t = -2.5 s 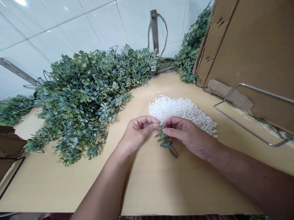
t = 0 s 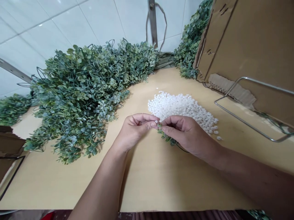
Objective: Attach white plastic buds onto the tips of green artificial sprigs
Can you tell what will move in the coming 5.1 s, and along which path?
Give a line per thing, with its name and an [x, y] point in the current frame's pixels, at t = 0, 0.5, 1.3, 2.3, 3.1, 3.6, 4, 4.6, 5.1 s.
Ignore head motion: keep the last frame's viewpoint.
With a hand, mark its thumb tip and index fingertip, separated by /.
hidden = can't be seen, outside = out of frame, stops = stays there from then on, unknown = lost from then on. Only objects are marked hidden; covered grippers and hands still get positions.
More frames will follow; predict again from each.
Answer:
green artificial sprig: [168, 137] [169, 137] [169, 139] [169, 139] [167, 140] [170, 139] [169, 138] [169, 136] [182, 126]
left hand: [162, 124]/[158, 122] [161, 122]/[155, 121] [164, 125]/[160, 121] [162, 124]/[160, 120] [166, 127]/[161, 124] [165, 125]/[162, 122] [165, 123]/[162, 121] [166, 122]/[163, 119] [174, 130]/[169, 125]
right hand: [160, 129]/[162, 133] [161, 126]/[162, 129] [158, 127]/[164, 130] [158, 129]/[164, 132] [159, 127]/[163, 130] [161, 127]/[164, 130] [161, 125]/[162, 130] [160, 122]/[164, 126] [176, 102]/[182, 108]

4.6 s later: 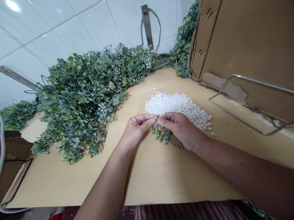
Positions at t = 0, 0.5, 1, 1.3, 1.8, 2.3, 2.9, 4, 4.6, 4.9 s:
green artificial sprig: [164, 134] [174, 124] [164, 126] [161, 127] [172, 123] [169, 134] [164, 139] [167, 131] stops
white plastic bud: hidden hidden [163, 121] [167, 117] [179, 106] [167, 119] [166, 122] [173, 121] stops
white plastic bud: hidden hidden hidden hidden hidden hidden [150, 120] [155, 122] stops
left hand: [159, 121]/[158, 119] [167, 128]/[164, 124] [161, 122]/[157, 123] [154, 116]/[155, 117] [152, 117]/[151, 120] [152, 123]/[154, 124] [153, 119]/[151, 117] [160, 125]/[155, 121] [161, 125]/[156, 122] [162, 126]/[157, 122]
right hand: [155, 121]/[159, 125] [168, 102]/[174, 107] [157, 130]/[157, 127] [159, 124]/[161, 127] [163, 112]/[169, 120] [157, 125]/[160, 128] [150, 133]/[154, 129] [160, 125]/[165, 129] stops

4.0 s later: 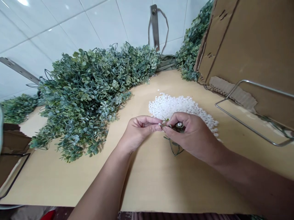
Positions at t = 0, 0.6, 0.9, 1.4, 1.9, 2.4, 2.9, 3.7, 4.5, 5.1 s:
green artificial sprig: [173, 134] [174, 135] [174, 136] [175, 136] [173, 134] [173, 130] [170, 133] [177, 147] [164, 155] [169, 146]
white plastic bud: [180, 124] [180, 125] [180, 125] [179, 127] [181, 127] [183, 117] hidden hidden hidden hidden
white plastic bud: [160, 124] [161, 125] [162, 126] [163, 127] [162, 127] [164, 116] hidden hidden hidden hidden
left hand: [166, 127]/[161, 123] [167, 128]/[162, 125] [168, 129]/[162, 125] [169, 129]/[164, 126] [167, 129]/[162, 126] [160, 119]/[158, 118] [166, 125]/[163, 120] [178, 142]/[173, 141] [150, 117]/[152, 117] [163, 125]/[159, 121]
right hand: [165, 127]/[171, 132] [165, 128]/[171, 133] [166, 129]/[171, 132] [166, 130]/[171, 133] [165, 129]/[169, 134] [163, 121]/[168, 122] [183, 109]/[182, 128] [163, 124]/[162, 127] [152, 140]/[157, 145] [159, 128]/[162, 133]

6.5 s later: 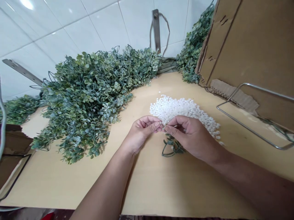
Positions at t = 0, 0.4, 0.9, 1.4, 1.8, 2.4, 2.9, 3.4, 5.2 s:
left hand: [164, 125]/[161, 123] [165, 126]/[163, 122] [166, 127]/[163, 123] [168, 128]/[163, 125] [170, 130]/[163, 126] [168, 129]/[161, 126] [166, 125]/[160, 124] [165, 127]/[161, 125] unknown
right hand: [165, 127]/[166, 132] [165, 127]/[165, 132] [166, 127]/[166, 132] [166, 128]/[167, 133] [166, 129]/[166, 134] [166, 129]/[168, 135] [164, 126]/[166, 131] [163, 126]/[166, 132] outside

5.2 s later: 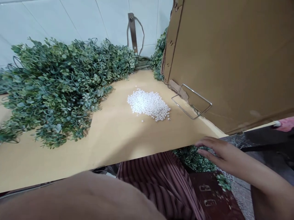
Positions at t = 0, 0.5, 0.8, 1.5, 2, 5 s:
right hand: [199, 149]/[192, 151] [197, 147]/[192, 149] [194, 141]/[189, 141] [152, 114]/[156, 105] [157, 111]/[155, 110] [134, 139]/[135, 137]

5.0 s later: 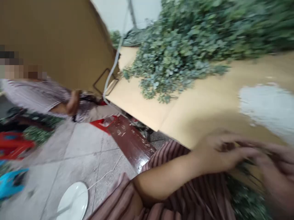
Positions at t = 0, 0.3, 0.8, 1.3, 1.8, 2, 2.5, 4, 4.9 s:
green artificial sprig: [250, 164] [243, 162] [257, 171] [268, 183] [274, 183] [281, 179] outside [270, 192] [267, 192]
left hand: [257, 154]/[264, 148] [246, 149]/[239, 144] [264, 164]/[251, 153] [273, 160]/[259, 150] [268, 156]/[257, 158] [269, 145]/[260, 146] [251, 126]/[254, 129] [286, 179]/[266, 168] [274, 175]/[272, 172]
right hand: [248, 151]/[244, 148] [248, 145]/[239, 143] [259, 151]/[258, 148] [262, 159]/[257, 155] [268, 162]/[258, 171] [288, 166]/[276, 175] outside [261, 177]/[272, 192] [262, 176]/[272, 191]

